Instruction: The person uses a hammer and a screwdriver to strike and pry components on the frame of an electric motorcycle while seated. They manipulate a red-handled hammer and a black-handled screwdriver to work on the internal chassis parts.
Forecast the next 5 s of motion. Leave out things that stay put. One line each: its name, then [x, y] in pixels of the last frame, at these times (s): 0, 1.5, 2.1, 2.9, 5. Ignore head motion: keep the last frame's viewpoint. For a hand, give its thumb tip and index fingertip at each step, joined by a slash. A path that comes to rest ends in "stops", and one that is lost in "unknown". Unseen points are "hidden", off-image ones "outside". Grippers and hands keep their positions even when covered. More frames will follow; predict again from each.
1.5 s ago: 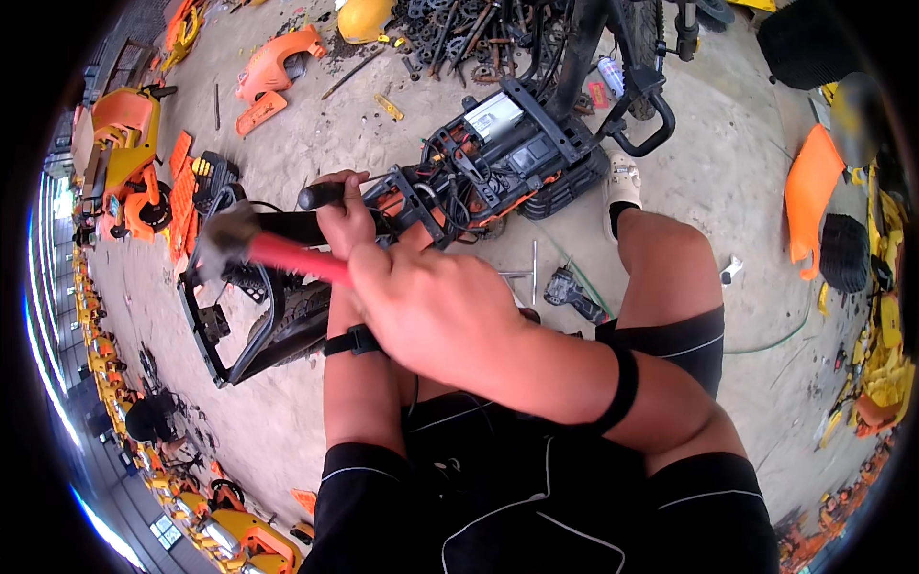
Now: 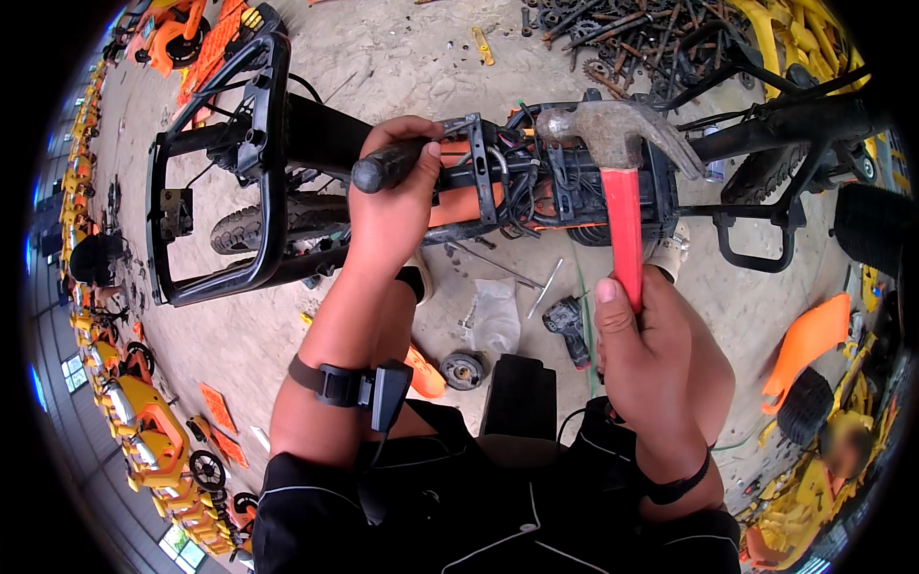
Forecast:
red-handled claw hammer: [625, 244] [631, 239] [622, 226] [616, 206] [559, 199]
black-handled screwdriver: [404, 155] [401, 146] [414, 128] [428, 110] [484, 101]
left hand: [437, 146]/[430, 128] [443, 131]/[434, 119] [461, 108]/[425, 75] [473, 86]/[470, 75] [503, 101]/[495, 87]
right hand: [599, 288]/[604, 298] [606, 282]/[611, 290] [601, 268]/[606, 281] [598, 250]/[598, 251] [519, 278]/[573, 279]

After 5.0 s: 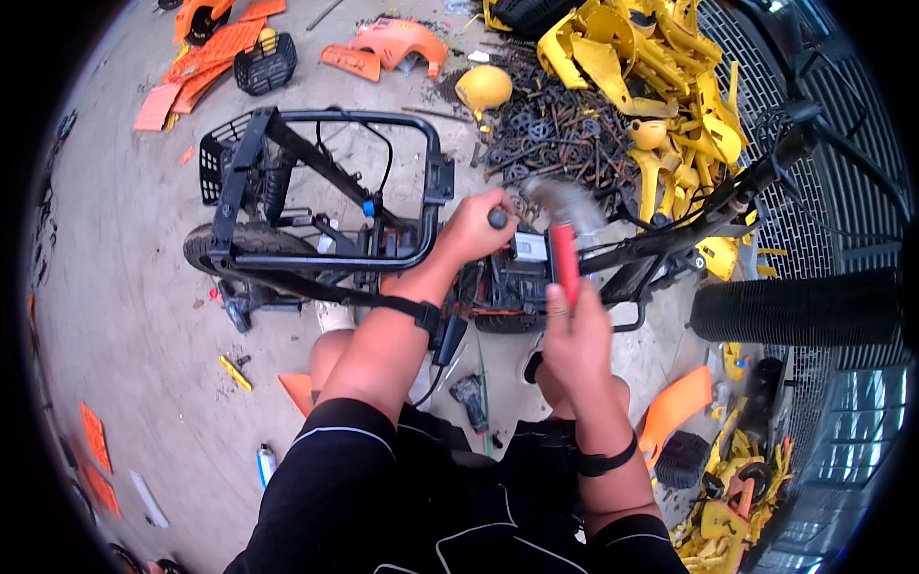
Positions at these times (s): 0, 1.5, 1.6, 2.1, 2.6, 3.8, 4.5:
red-handled claw hammer: [566, 265] [596, 302] [587, 308] [583, 305] [589, 310] [585, 309] [565, 309]
black-handled screwdriver: [497, 220] [477, 211] [459, 201] [446, 196] [442, 194] [472, 201] [473, 215]
left hand: [508, 223]/[505, 214] [497, 205]/[496, 197] [484, 195]/[484, 187] [472, 186]/[464, 178] [467, 192]/[466, 182] [481, 201]/[484, 199] [487, 214]/[483, 210]
right hand: [549, 292]/[564, 296] [581, 309]/[574, 316] [575, 311]/[565, 320] [575, 307]/[566, 319] [582, 314]/[572, 325] [575, 314]/[569, 320] [557, 307]/[549, 318]

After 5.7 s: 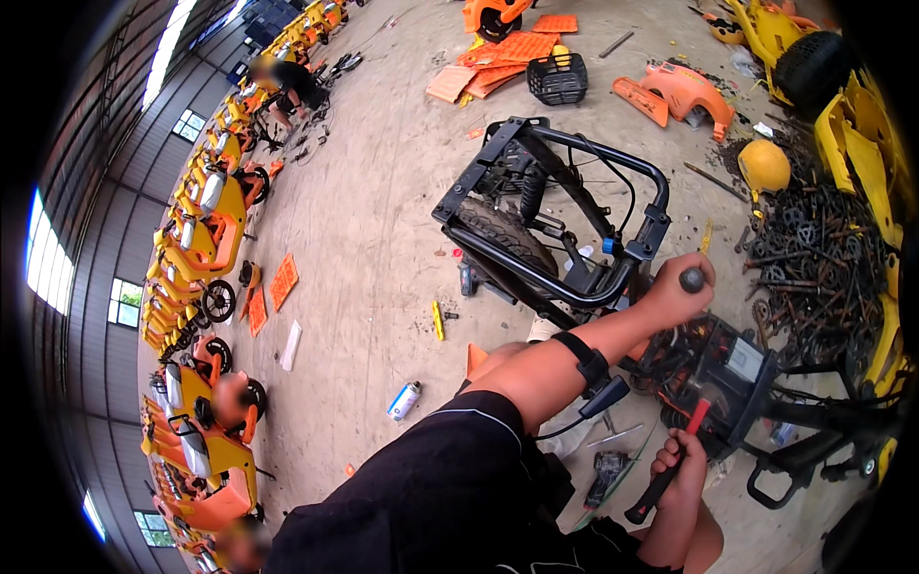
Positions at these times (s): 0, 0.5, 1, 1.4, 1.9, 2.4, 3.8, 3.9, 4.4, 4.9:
red-handled claw hammer: [688, 435] [694, 447] [709, 429] [702, 430] [692, 424] [699, 410] [684, 434] [683, 435] [679, 438] [675, 435]
black-handled screwdriver: [691, 283] [684, 275] [692, 312] [695, 326] [720, 338] [705, 302] [682, 325] stops
left hand: [706, 288]/[705, 283] [700, 280]/[701, 278] [708, 314]/[709, 308] [708, 330]/[710, 321] [718, 339]/[721, 325] [711, 311]/[712, 299] [695, 321]/[693, 314] [696, 323]/[694, 316] [696, 329]/[695, 324] [697, 337]/[694, 331]
right hand: [683, 431]/[676, 432] [690, 440]/[684, 441] [704, 425]/[698, 429] [701, 419]/[696, 424] [689, 416]/[682, 420] [697, 406]/[689, 411] [681, 425]/[678, 433] [680, 426]/[677, 433] [676, 428]/[671, 436] [671, 426]/[668, 434]

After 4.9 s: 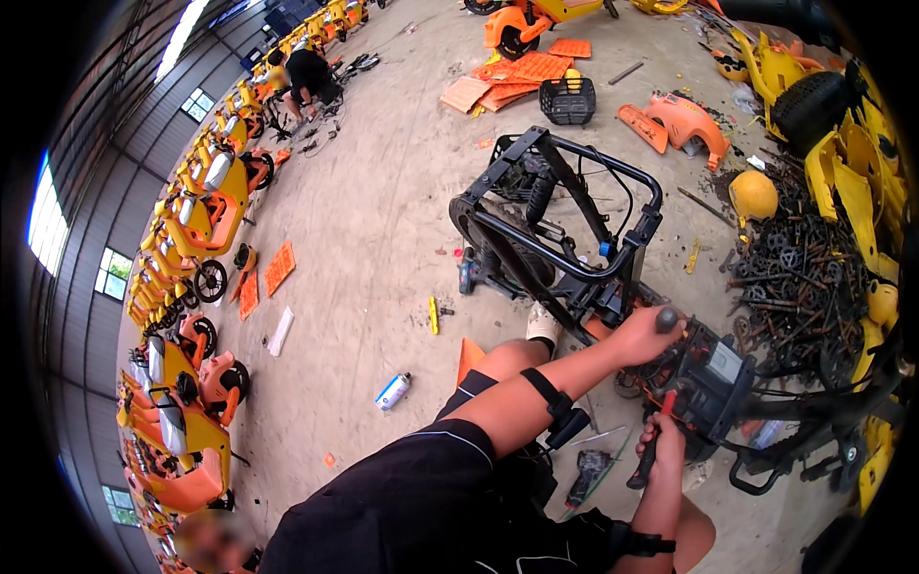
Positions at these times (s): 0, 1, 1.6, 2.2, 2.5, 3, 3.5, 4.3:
red-handled claw hammer: [661, 422] [666, 411] [660, 410] [665, 410] [665, 412] [666, 423] [661, 419] [673, 437]
black-handled screwdriver: [666, 320] [687, 338] [672, 372] [657, 396] [664, 390] [660, 398] [659, 392] [688, 412]
left hand: [683, 325]/[680, 322] [694, 347]/[691, 333] [674, 376]/[692, 345] [661, 403]/[679, 390] [669, 400]/[683, 389] [663, 402]/[684, 393] [659, 397]/[677, 391] [674, 413]/[694, 400]
right hand: [657, 414]/[654, 422] [662, 406]/[660, 414] [654, 409]/[649, 410] [659, 399]/[651, 395] [664, 403]/[655, 397] [655, 416]/[651, 414] [651, 415]/[646, 413] [671, 423]/[668, 423]

